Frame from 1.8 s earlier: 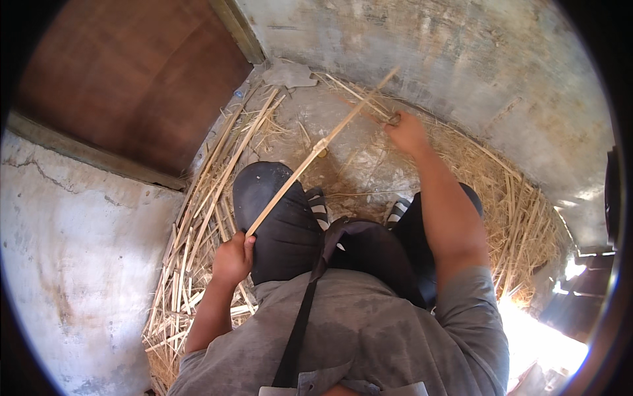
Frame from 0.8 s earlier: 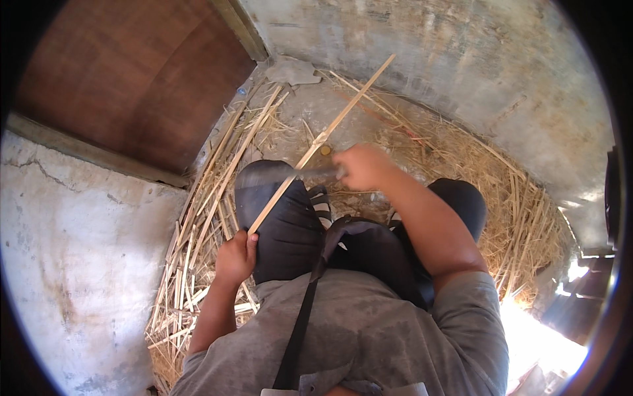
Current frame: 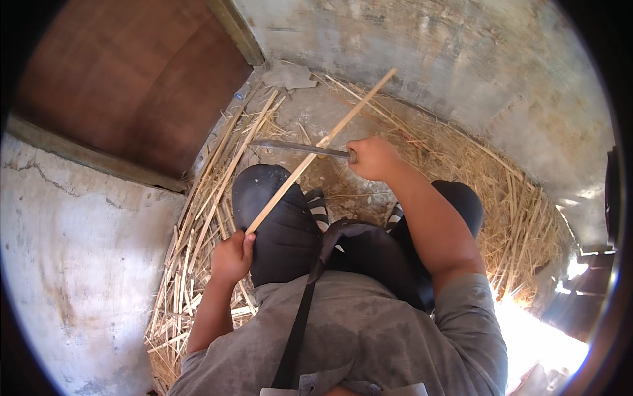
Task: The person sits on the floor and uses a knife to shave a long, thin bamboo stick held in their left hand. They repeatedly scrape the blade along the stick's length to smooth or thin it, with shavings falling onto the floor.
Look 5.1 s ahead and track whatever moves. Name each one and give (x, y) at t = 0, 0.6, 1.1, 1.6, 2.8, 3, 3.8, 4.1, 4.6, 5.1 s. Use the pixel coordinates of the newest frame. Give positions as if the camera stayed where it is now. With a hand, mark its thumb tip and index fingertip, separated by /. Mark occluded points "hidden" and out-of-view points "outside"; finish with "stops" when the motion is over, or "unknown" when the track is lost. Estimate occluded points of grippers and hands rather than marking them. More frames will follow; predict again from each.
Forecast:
long thin bamboo stick: (318, 150) (306, 145) (306, 150) (312, 148) (313, 144) (303, 158) (310, 146) (305, 145) (316, 151) (313, 158)
long metal knife: (307, 148) (291, 167) (302, 152) (283, 188) (286, 175) (303, 148) (306, 143) (290, 174) (302, 143) (310, 151)
left hand: (253, 234)/(244, 245) (249, 242)/(244, 250) (249, 243)/(248, 255) (246, 241)/(245, 255) (247, 242)/(248, 257) (247, 247)/(247, 259) (247, 244)/(247, 258) (247, 242)/(245, 255) (255, 241)/(247, 251) (251, 240)/(243, 247)
right hand: (350, 164)/(353, 155) (337, 174)/(337, 163) (344, 165)/(340, 153) (333, 179)/(329, 169) (336, 180)/(331, 169) (346, 174)/(341, 162) (352, 162)/(348, 151) (341, 180)/(335, 167) (350, 163)/(347, 151) (354, 162)/(353, 151)

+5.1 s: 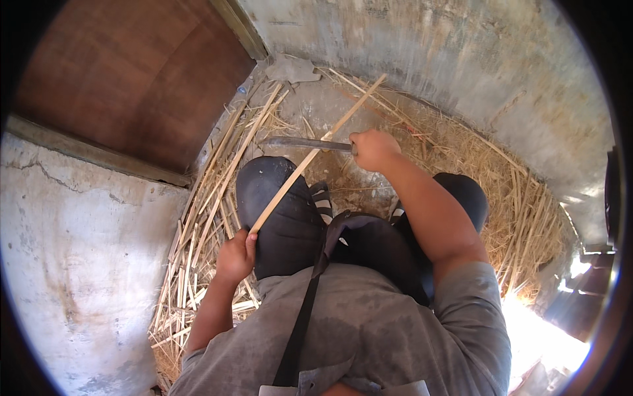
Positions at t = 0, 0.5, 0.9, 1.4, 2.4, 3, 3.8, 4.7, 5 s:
long thin bamboo stick: (315, 151) (317, 139) (315, 134) (316, 137) (307, 142) (312, 144) (311, 136) (319, 149) (317, 140)
long metal knife: (313, 144) (293, 173) (293, 158) (304, 131) (317, 135) (308, 147) (289, 173) (318, 141) (299, 162)
right hand: (358, 155)/(356, 144) (344, 165)/(339, 156) (344, 168)/(339, 155) (356, 154)/(352, 142) (358, 157)/(353, 148) (355, 158)/(346, 147) (343, 170)/(336, 158) (368, 150)/(362, 140) (352, 165)/(345, 154)

